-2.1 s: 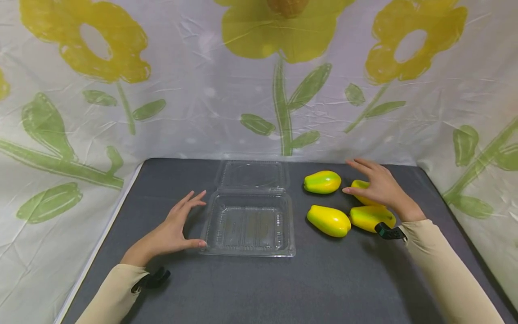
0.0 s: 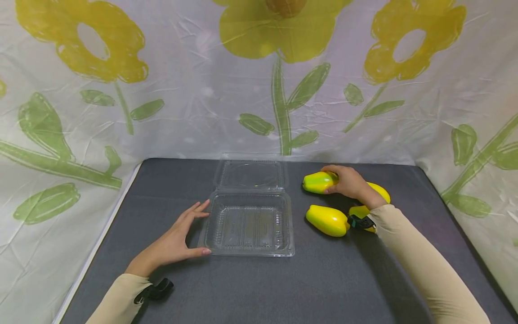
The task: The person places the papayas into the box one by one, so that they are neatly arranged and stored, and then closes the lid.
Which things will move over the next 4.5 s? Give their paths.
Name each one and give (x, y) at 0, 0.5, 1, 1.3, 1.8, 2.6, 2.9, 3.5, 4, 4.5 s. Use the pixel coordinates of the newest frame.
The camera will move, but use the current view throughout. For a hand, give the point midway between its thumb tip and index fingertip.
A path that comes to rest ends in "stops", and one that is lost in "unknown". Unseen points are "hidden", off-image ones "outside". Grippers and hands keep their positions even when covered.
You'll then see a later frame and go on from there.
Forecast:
yellow-green papaya: (321, 183) (321, 181) (319, 179) (313, 180) (299, 180) (276, 186) (266, 188) (244, 194) (235, 198) (231, 203)
right hand: (318, 180) (319, 179) (316, 178) (311, 178) (298, 178) (274, 185) (266, 187) (244, 193) (235, 197) (231, 202)

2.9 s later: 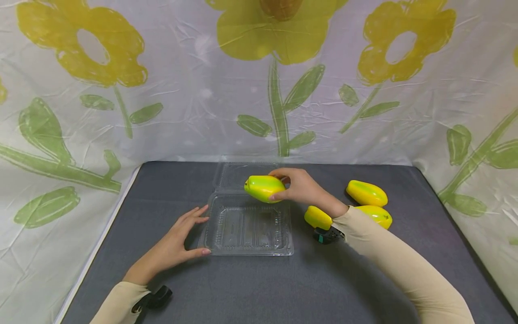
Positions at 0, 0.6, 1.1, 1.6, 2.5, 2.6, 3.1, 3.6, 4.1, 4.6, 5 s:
yellow-green papaya: (265, 188) (243, 195) (233, 199) (230, 204) (226, 207) stops
right hand: (264, 187) (243, 194) (234, 198) (230, 202) (226, 206) (226, 206) (226, 207) (226, 207) (227, 207) (231, 207) (245, 204)

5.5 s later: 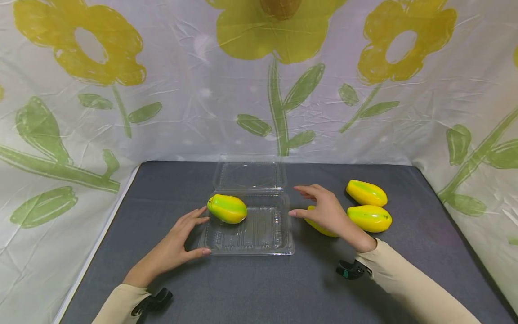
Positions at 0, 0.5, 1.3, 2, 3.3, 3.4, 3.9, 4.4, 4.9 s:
yellow papaya: (322, 226) (322, 226) (322, 226) (326, 221) (323, 212) (322, 210) (312, 202) (302, 197) (292, 194)
right hand: (287, 201) (313, 207) (327, 215) (326, 219) (323, 210) (323, 208) (314, 200) (303, 195) (294, 193)

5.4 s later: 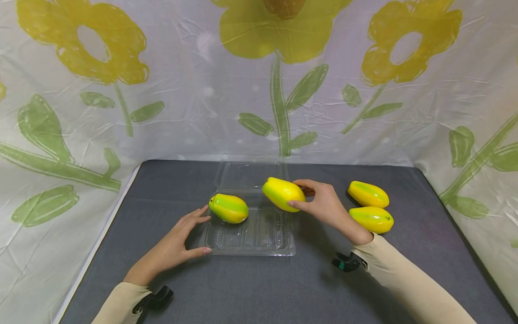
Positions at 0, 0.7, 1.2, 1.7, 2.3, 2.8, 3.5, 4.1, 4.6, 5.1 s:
yellow papaya: (284, 194) (274, 195) (270, 199) (267, 202) (266, 204) (265, 205) stops
right hand: (286, 193) (276, 194) (272, 199) (269, 200) (267, 204) (267, 205) stops

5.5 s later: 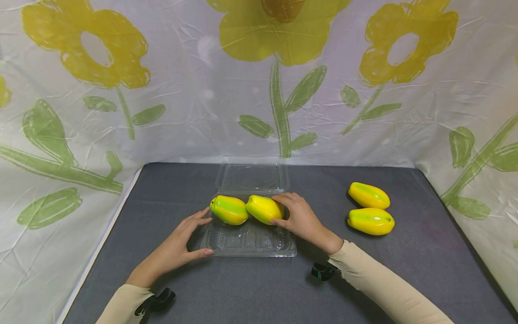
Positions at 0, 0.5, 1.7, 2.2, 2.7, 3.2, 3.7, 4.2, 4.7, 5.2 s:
yellow papaya with green stripe: (371, 221) (371, 221) (371, 221) (371, 221) (371, 221) (370, 222) (370, 221) (371, 222) (369, 220) (358, 217)
right hand: (266, 210) (267, 208) (329, 202) (364, 207) (373, 214) (373, 217) (373, 217) (373, 218) (372, 217) (361, 215)

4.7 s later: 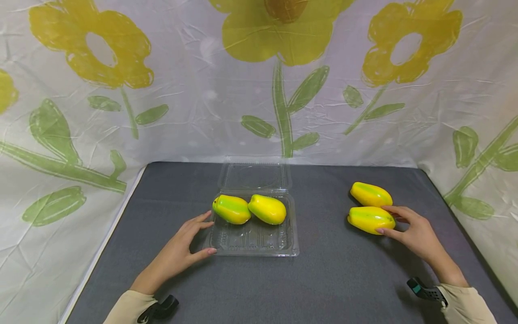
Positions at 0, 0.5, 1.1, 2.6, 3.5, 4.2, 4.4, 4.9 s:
yellow papaya with green stripe: (372, 220) (361, 217) (347, 215) (321, 207) (308, 204) (298, 205) (295, 205) (287, 207)
right hand: (374, 217) (364, 215) (348, 213) (322, 206) (310, 202) (300, 204) (297, 204) (290, 207)

